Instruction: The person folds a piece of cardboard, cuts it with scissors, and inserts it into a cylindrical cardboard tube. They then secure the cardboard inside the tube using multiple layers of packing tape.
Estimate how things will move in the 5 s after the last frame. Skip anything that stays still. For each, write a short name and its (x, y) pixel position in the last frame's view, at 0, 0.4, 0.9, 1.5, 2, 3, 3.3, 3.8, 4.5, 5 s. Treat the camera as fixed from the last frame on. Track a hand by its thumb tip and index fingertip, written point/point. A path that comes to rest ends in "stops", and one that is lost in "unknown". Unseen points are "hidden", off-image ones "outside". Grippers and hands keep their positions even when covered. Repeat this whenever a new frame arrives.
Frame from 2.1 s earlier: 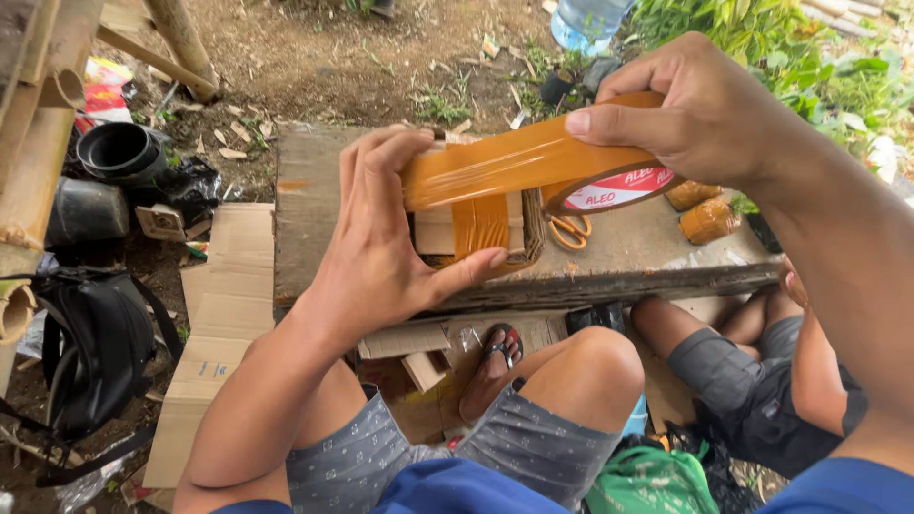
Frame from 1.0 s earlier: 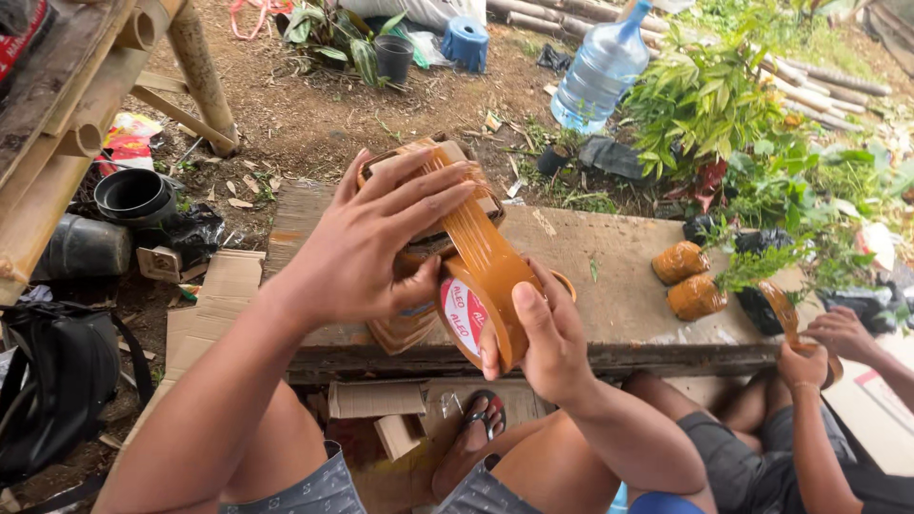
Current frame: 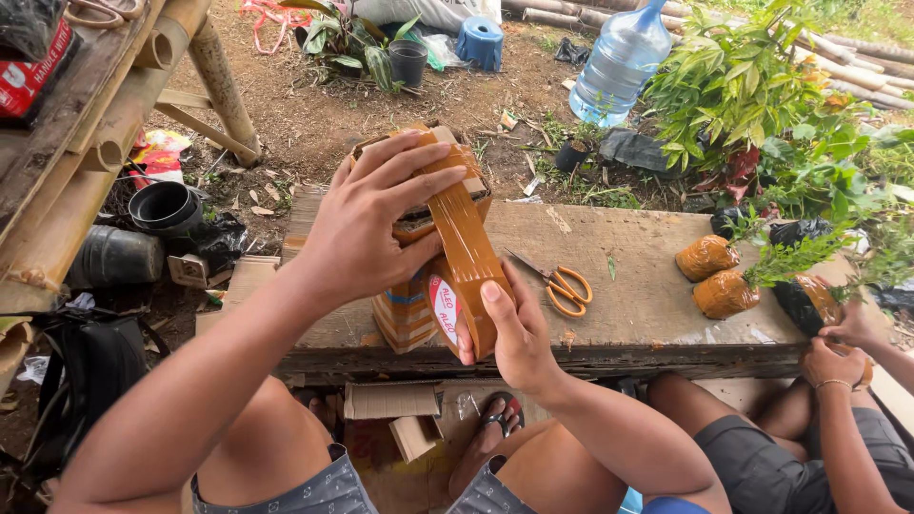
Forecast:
tall taped cardboard box: (418, 228) (414, 228) (419, 205) (424, 209) (439, 211) (444, 219) (443, 208) stops
roll of brown packing tape: (464, 311) (465, 309) (464, 310) (456, 308) (456, 308) (456, 308) (456, 308) (439, 311) (442, 310) (425, 326)
left hand: (444, 240)/(463, 170) (447, 225)/(454, 178) (429, 256)/(475, 200) (398, 160)/(378, 106) (405, 141)/(407, 173) (404, 144)/(385, 131) (445, 363)/(396, 266) (467, 363)/(419, 254) (467, 373)/(427, 253) (445, 392)/(422, 263)
right hand: (489, 283)/(463, 270) (491, 283)/(468, 274) (491, 267)/(482, 278) (440, 236)/(459, 108) (442, 250)/(479, 118) (440, 238)/(501, 112) (553, 207)/(550, 190) (510, 312)/(503, 295) (562, 240)/(563, 223) (473, 270)/(468, 257)

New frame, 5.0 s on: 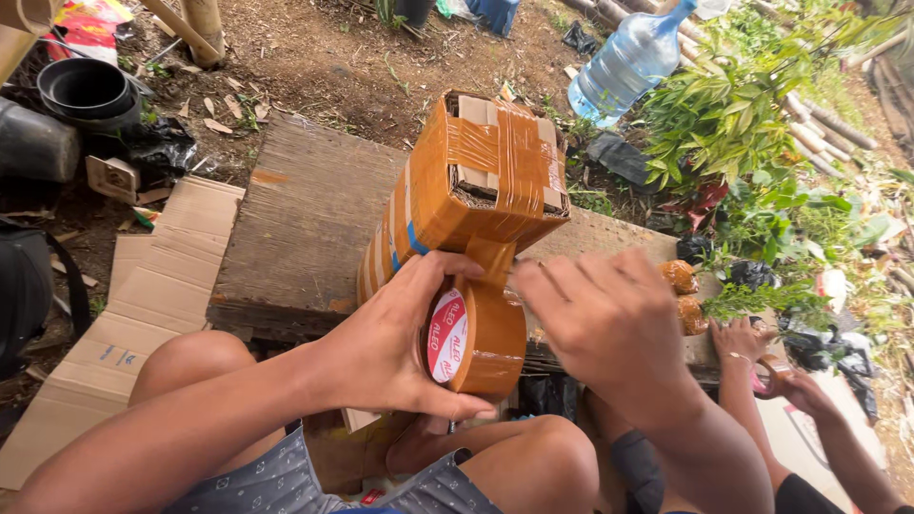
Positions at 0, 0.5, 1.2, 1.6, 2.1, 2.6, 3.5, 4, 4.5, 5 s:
tall taped cardboard box: (468, 197) (459, 186) (466, 192) (471, 194) (478, 203) (478, 203) (438, 192) (430, 179) (452, 142) (452, 142)
roll of brown packing tape: (474, 337) (476, 323) (451, 359) (449, 364) (429, 362) (430, 405) (406, 435) (420, 409) (450, 291) (449, 278)
small dark cutter knife: hidden hidden (572, 235) (567, 256) hidden hidden hidden hidden hidden hidden
left hand: (483, 411)/(479, 264) (491, 395)/(494, 264) (451, 418)/(473, 312) (445, 421)/(472, 319) (426, 417)/(468, 313) (398, 459)/(481, 371) (378, 486)/(463, 407) (392, 471)/(474, 367) (462, 358)/(423, 209) (398, 248)/(384, 202)
right hand: (531, 282)/(528, 267) (492, 238)/(572, 208) (478, 256)/(563, 215) (468, 259)/(557, 229) (554, 220)/(556, 218) (621, 214)/(659, 118) (513, 228)/(438, 86) (432, 237)/(422, 86) (434, 342)/(474, 291) (460, 329)/(464, 301)

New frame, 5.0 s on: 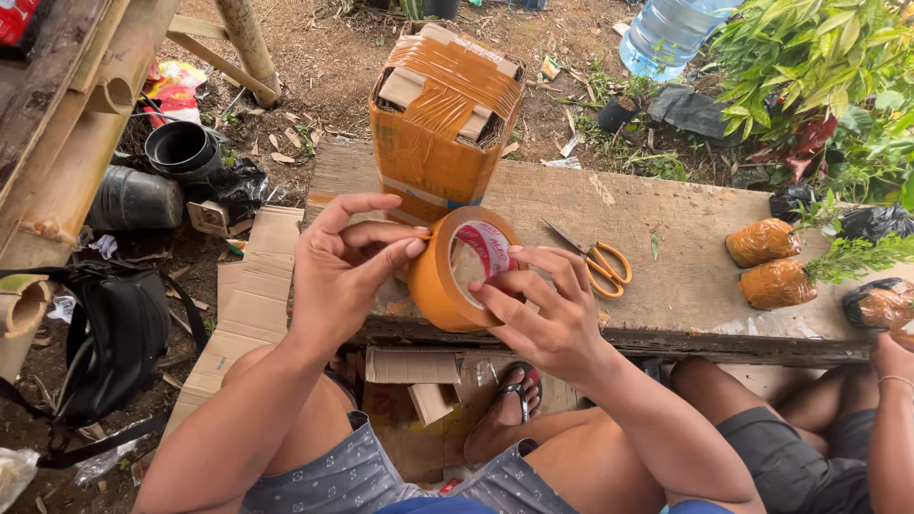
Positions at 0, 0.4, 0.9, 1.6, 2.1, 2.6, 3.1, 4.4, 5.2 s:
tall taped cardboard box: (440, 131) (440, 131) (440, 131) (445, 176) (449, 175) (442, 236) (499, 181) (487, 209) (462, 214)
roll of brown packing tape: (466, 267) (469, 299) (544, 81) (521, 46) (539, 61) (599, 114) (661, 186) (668, 187) (588, 228)
left hand: (413, 242)/(397, 199) (410, 230)/(371, 216) (354, 41)/(315, 18) (395, 86)/(367, 79) (463, 199)/(377, 108) (523, 212)/(511, 21) (511, 249)/(494, 87) (506, 197)/(554, 156) (529, 163)/(561, 65)
right hand: (486, 318)/(484, 289) (476, 371)/(502, 310) (528, 104)/(551, 48) (522, 23)/outside (556, 51)/outside (742, 65)/(656, 89) (686, 126)/(699, 161) (646, 160)/(658, 183) (589, 176)/(591, 195)

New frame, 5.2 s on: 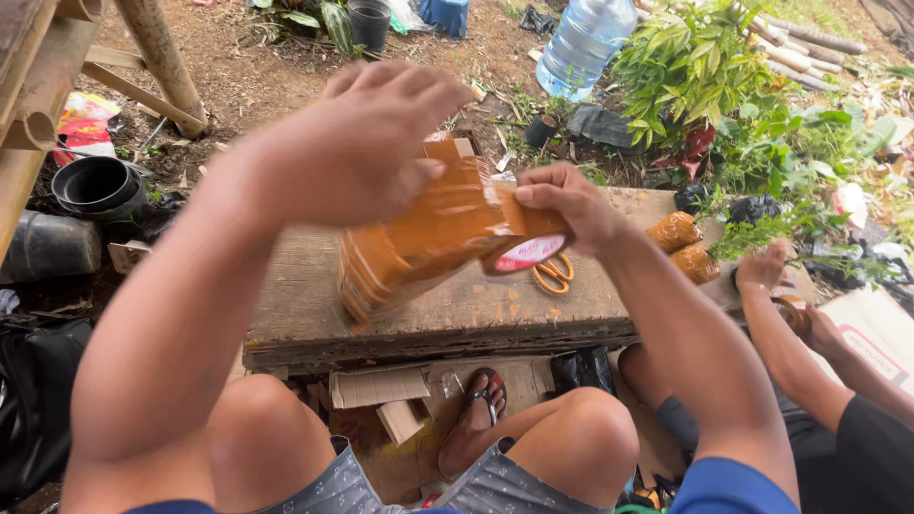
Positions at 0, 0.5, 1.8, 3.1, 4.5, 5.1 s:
tall taped cardboard box: (407, 236) (411, 185) (394, 177) (403, 172) (403, 172) (392, 192)
roll of brown packing tape: (526, 236) (502, 247) (416, 289) (387, 292) (378, 312) (392, 371)
small dark cutter knife: hidden hidden hidden (537, 128) (404, 225) (428, 155)
left hand: (463, 184)/(480, 97) (448, 222)/(443, 146) (343, 103)/(377, 88) (405, 309)/(389, 234) (399, 331)/(397, 255) (398, 400)/(412, 326)
right hand: (520, 188)/(525, 205) (497, 217)/(497, 223) (406, 210)/(413, 135) (528, 136)/(518, 135) (404, 224)/(434, 202) (371, 208)/(416, 141)

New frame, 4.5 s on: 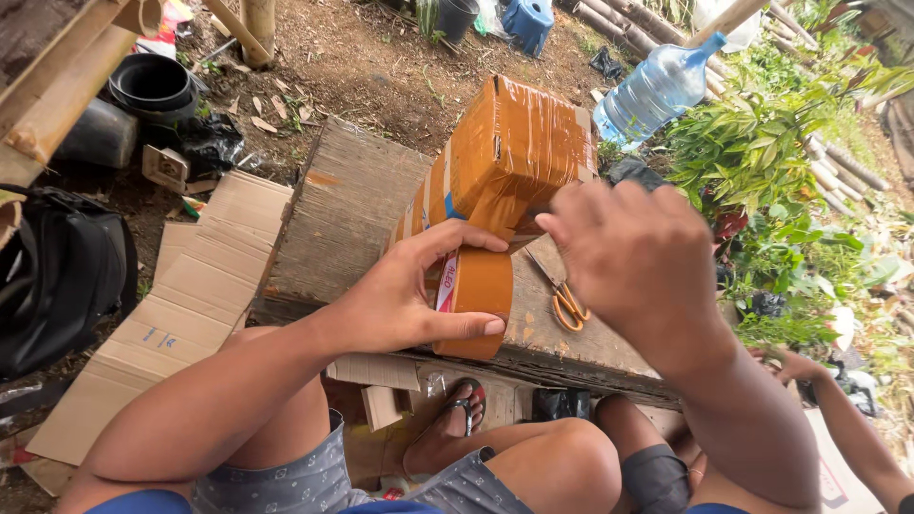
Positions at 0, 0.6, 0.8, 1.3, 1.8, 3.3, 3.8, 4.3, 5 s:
tall taped cardboard box: (497, 171) (486, 184) (483, 171) (498, 178) (498, 178) (489, 193) (496, 205) (529, 272) (516, 245)
roll of brown packing tape: (473, 301) (444, 359) (448, 359) (468, 362) (410, 337) hidden (650, 112) (676, 176) (650, 276)
small dark cutter knife: (531, 226) (572, 165) (539, 164) hidden hidden hidden hidden hidden hidden
left hand: (497, 327)/(505, 251) (448, 390)/(473, 321) (450, 391)/(476, 322) (469, 406)/(494, 274) (417, 334)/(427, 207) (450, 47)/(479, 60) (495, 109)/(467, 133) (571, 255)/(570, 161) (530, 248)/(509, 158)
right hand: (532, 225)/(570, 212) (491, 198)/(566, 148) (467, 189)/(551, 137) (512, 282)/(525, 280) (578, 260)/(587, 181) unknown

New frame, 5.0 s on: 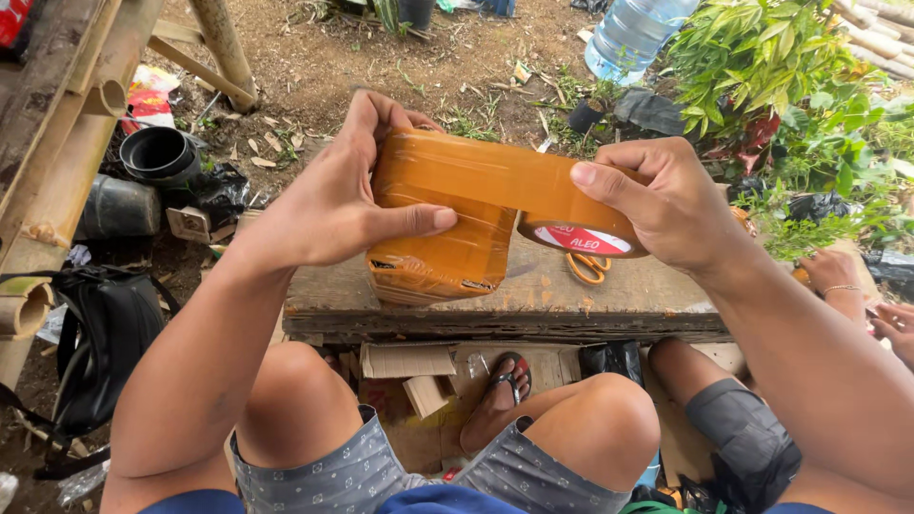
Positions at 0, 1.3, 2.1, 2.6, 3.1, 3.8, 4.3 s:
tall taped cardboard box: (440, 221) (401, 155) (437, 156) (454, 164) (432, 138) stops
roll of brown packing tape: (586, 217) (512, 205) (508, 246) (508, 246) (475, 255) (463, 278) (462, 286)
small dark cutter knife: hidden hidden hidden hidden (512, 255) (520, 230) (501, 207)
left hand: (449, 221)/(408, 139) (444, 179)/(480, 100) (435, 150)/(445, 119) (432, 171)/(433, 109) (476, 324)/(467, 216) (469, 317)/(465, 217) (462, 315)/(479, 226)
right hand: (581, 169)/(602, 214) (530, 197)/(509, 192) (444, 192)/(421, 51) (457, 206)/(475, 74) (516, 243)/(513, 239) (529, 238)/(524, 225) (515, 197)/(524, 191)

